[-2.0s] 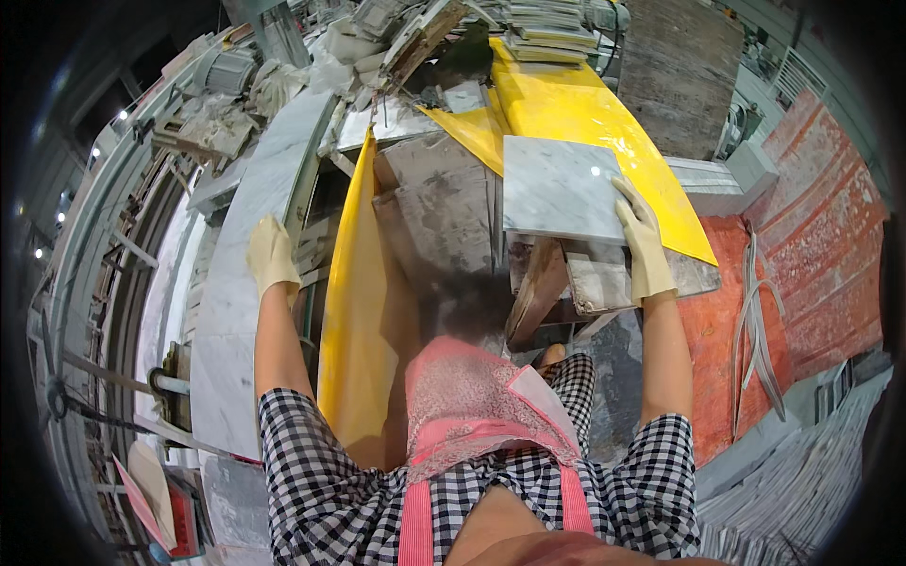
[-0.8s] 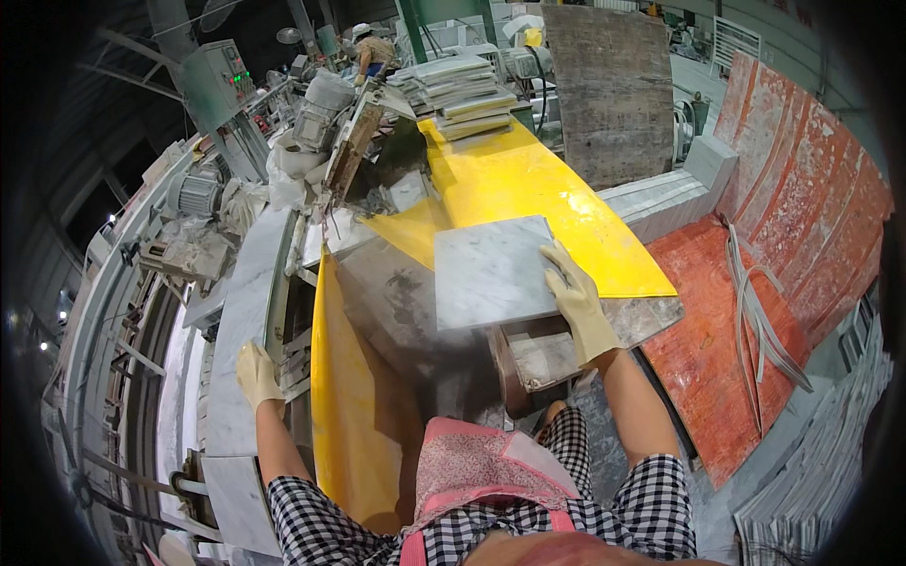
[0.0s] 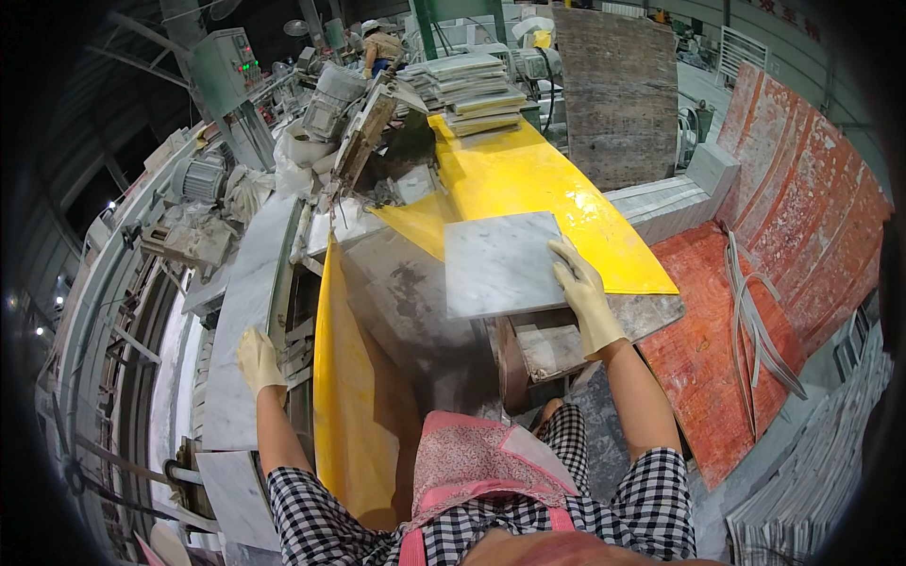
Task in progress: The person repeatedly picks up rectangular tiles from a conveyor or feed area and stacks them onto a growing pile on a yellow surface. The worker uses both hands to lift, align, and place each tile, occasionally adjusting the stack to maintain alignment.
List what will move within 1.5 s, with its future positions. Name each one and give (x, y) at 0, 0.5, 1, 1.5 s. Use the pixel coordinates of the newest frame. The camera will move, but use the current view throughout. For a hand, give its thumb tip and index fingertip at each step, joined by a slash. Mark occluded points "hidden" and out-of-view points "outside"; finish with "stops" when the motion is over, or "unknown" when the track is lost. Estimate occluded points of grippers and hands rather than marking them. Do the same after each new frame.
left hand: (260, 333)/(258, 337) (214, 386)/(204, 377) (198, 452)/(183, 444) (205, 488)/(200, 486)

